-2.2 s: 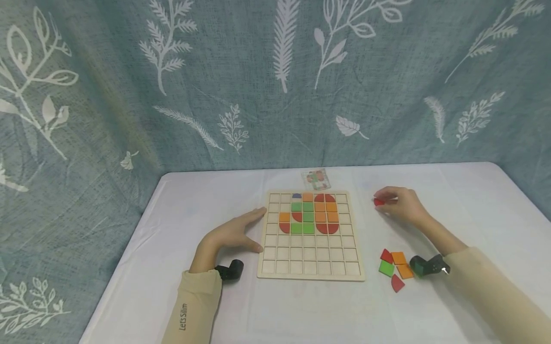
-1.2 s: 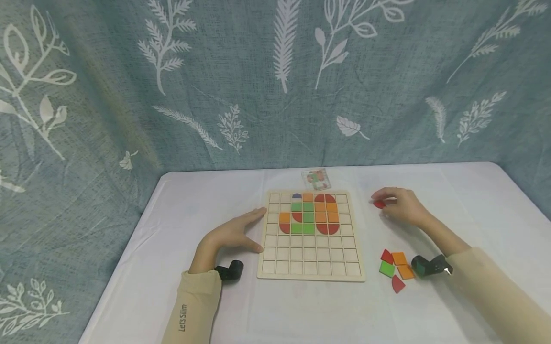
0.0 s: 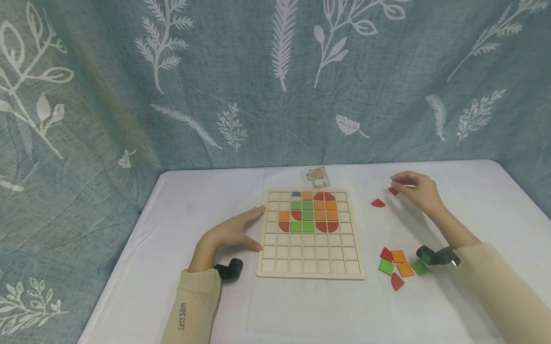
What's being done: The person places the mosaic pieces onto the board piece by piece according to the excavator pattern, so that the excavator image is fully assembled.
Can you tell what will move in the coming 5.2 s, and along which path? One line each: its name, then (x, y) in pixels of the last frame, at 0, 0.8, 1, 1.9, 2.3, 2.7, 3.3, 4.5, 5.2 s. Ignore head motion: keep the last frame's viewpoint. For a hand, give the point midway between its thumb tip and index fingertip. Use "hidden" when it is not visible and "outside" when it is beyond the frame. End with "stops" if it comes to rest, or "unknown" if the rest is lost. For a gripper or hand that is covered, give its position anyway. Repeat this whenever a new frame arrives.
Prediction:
red quarter-circle tile: (393, 190) (398, 186) (398, 185) (405, 186) (388, 186) (354, 186) (296, 196) (284, 205) (284, 205)
right hand: (377, 182) (378, 185) (378, 186) (395, 180) (380, 179) (347, 181) (288, 189) (275, 199) (271, 205)

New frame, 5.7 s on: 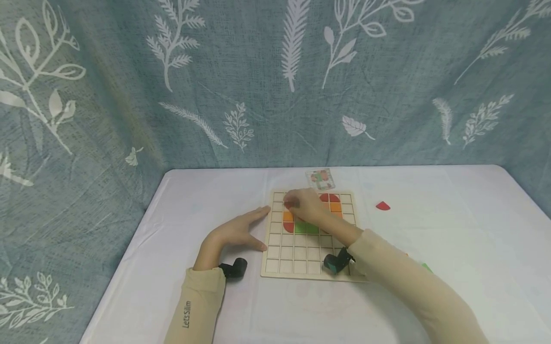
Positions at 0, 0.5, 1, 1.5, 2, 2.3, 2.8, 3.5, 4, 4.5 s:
right hand: (275, 204) (275, 205) (279, 194) (308, 198) (345, 210) (366, 215) (378, 231) (376, 265) stops

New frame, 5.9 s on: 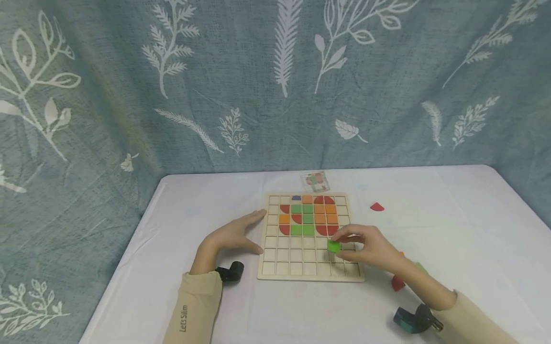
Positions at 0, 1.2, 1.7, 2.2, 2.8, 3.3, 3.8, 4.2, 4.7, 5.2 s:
green square tile: (334, 247) (294, 242) (296, 249) (296, 254) stops
right hand: (321, 246) (281, 241) (283, 248) (283, 253) (287, 250) (309, 256) (360, 246) (390, 258) (389, 270) (387, 267)

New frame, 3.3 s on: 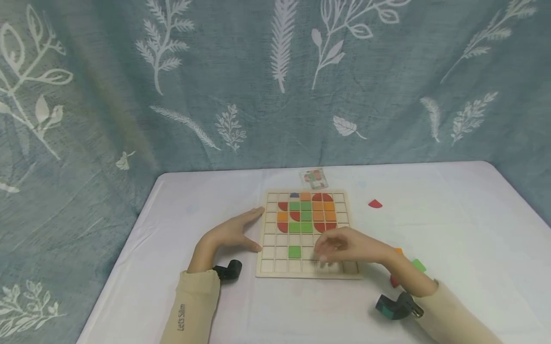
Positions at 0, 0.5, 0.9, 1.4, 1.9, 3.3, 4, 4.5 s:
orange square tile: (402, 268) (402, 268) (402, 268) (404, 269) (403, 268) (362, 247) (310, 232) (294, 238)
right hand: (307, 254) (358, 243) (388, 255) (387, 266) (385, 264) (348, 246) (297, 233) (280, 238)

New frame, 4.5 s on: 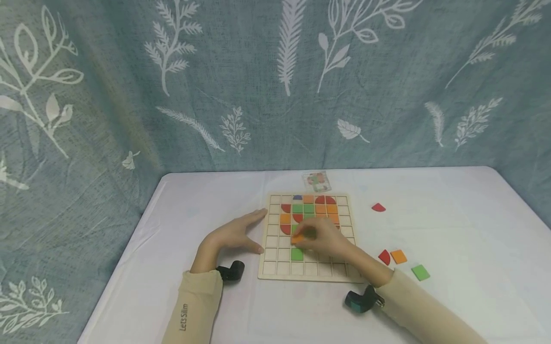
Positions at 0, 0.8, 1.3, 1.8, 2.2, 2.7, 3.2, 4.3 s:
red quarter-circle tile: (379, 207) (379, 207) (379, 207) (378, 207) (378, 206) (378, 206) (371, 207) (298, 263)
right hand: (283, 240) (283, 240) (314, 219) (352, 209) (362, 204) (361, 203) (354, 205) (279, 260)

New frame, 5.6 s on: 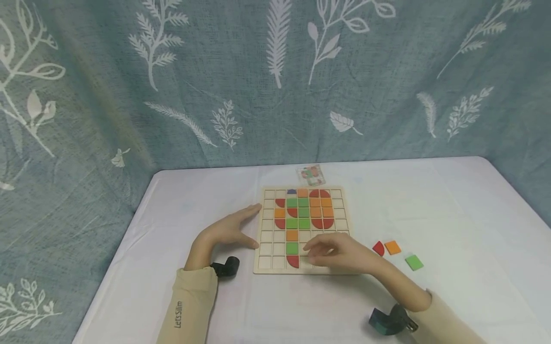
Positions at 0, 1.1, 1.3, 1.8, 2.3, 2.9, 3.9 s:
green square tile: (414, 262) (414, 262) (413, 261) (412, 264) (417, 259) (357, 248) (305, 260)
right hand: (296, 253) (388, 247) (392, 252) (395, 260) (398, 255) (344, 247) (293, 259)

